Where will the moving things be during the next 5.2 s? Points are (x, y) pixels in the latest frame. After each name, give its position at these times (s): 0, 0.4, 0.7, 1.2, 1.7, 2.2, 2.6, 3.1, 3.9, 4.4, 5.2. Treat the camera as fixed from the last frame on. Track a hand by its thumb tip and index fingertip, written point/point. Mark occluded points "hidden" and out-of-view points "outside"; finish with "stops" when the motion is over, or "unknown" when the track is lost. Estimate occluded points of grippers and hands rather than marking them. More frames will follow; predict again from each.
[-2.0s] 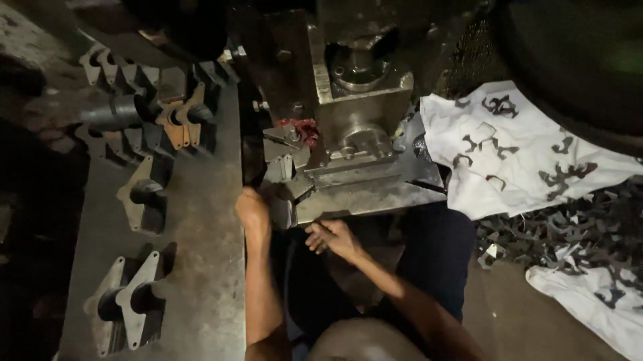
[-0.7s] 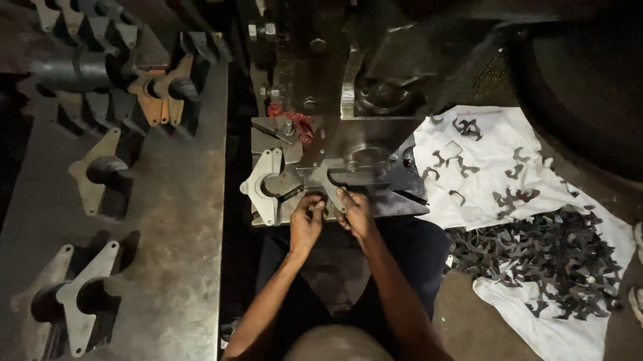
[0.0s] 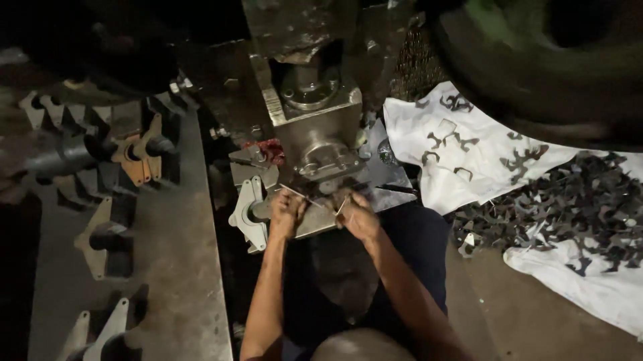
grey notched metal plate: (309, 199) (319, 196) (320, 190) (329, 183) hidden hidden hidden hidden hidden hidden hidden
grey notched metal plate: (242, 214) (242, 214) (243, 212) (246, 217) (287, 212) (300, 194) (290, 197) (314, 184) (305, 187) (309, 185) hidden
left hand: (303, 198)/(305, 195) (304, 226)/(303, 218) (252, 230)/(235, 230) (242, 227)/(228, 244) (276, 217)/(273, 224) (297, 205)/(294, 206) (296, 214)/(292, 212) (299, 199)/(299, 187) (282, 228)/(283, 222) (254, 226)/(237, 225) (225, 216)/(222, 222)
right hand: (347, 195)/(334, 192) (341, 205)/(333, 201) (339, 206)/(331, 199) (355, 185)/(351, 176) (343, 211)/(327, 220) (316, 200)/(314, 213) (308, 195)/(303, 209) (336, 187)/(328, 182) (338, 203)/(325, 200) (331, 200)/(329, 182) (400, 180)/(387, 180)

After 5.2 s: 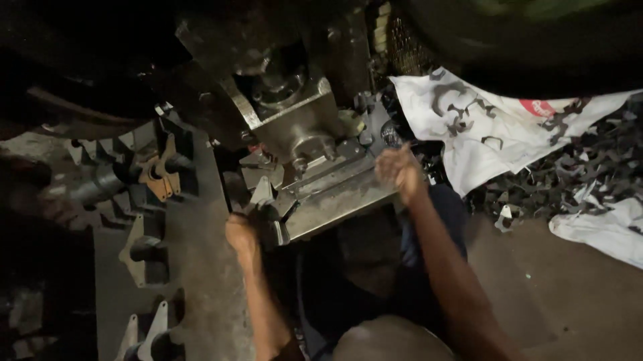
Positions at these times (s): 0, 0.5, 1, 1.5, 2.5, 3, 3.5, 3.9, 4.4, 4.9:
grey notched metal plate: (259, 200) (307, 194) (306, 185) (313, 191) (325, 182) (326, 184) hidden hidden hidden hidden
grey notched metal plate: hidden (260, 217) (260, 217) (260, 217) (260, 217) (263, 215) (291, 210) (318, 205) (311, 193) (327, 184)
left hand: (244, 212)/(242, 219) (305, 200)/(303, 205) (313, 206)/(312, 208) (313, 207)/(301, 198) (308, 221)/(307, 214) (265, 226)/(257, 243) (284, 219)/(285, 222) (307, 194)/(310, 205) (312, 215)/(311, 216) (322, 196)/(310, 183)
right hand: (392, 154)/(380, 156) (326, 211)/(323, 224) (324, 194)/(323, 207) (333, 183)/(320, 205) (342, 197)/(335, 196) (345, 187)/(348, 164) (402, 147)/(384, 146) (331, 206)/(328, 217) (326, 196)/(324, 208) (349, 183)/(339, 194)

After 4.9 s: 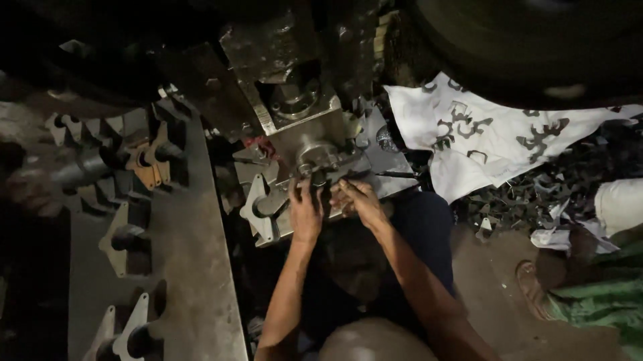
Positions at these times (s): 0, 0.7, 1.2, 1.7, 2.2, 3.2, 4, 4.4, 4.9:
grey notched metal plate: (250, 210) (250, 210) (262, 208) (289, 212) (304, 204) (309, 200) (321, 197) (334, 193) (352, 220)
grey notched metal plate: hidden hidden hidden (251, 226) (251, 226) (251, 226) (251, 226) (270, 232) (265, 222)
left hand: (316, 191)/(304, 177) (306, 210)/(305, 203) (257, 220)/(248, 234) (279, 216)/(277, 220) (299, 191)/(301, 205) (302, 196)/(303, 197) (308, 228)/(308, 220) (289, 229)/(282, 226) (265, 232)/(241, 232)
right hand: (344, 180)/(333, 190) (337, 195)/(327, 193) (334, 189)/(341, 162) (372, 163)/(368, 156) (323, 209)/(320, 216) (346, 196)/(334, 194) (337, 207)/(333, 194) (355, 192)/(349, 180) (363, 217)/(358, 211)

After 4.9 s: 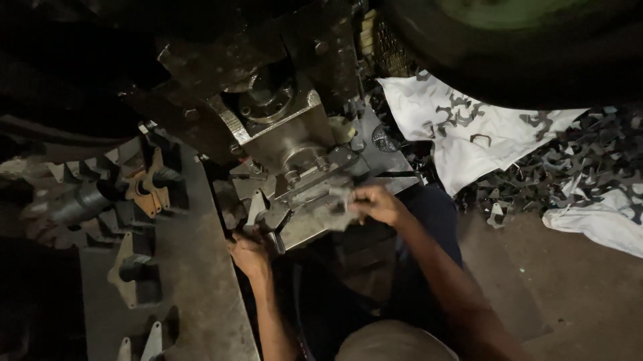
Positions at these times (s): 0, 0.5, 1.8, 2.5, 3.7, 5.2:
grey notched metal plate: (337, 207) (366, 218) (352, 239) (348, 234) hidden hidden
grey notched metal plate: (254, 216) (253, 214) (246, 218) (246, 218) (250, 199) (292, 199)
left hand: (258, 228)/(233, 229) (255, 228)/(248, 237) (361, 260)/(335, 217) (358, 254)/(325, 206) (248, 210)/(250, 219) (295, 206)/(300, 207)
right hand: (350, 205)/(346, 200) (380, 207)/(378, 211) (371, 251)/(362, 246) (351, 213)/(345, 214) (316, 238)/(312, 245) (323, 210)/(322, 220)

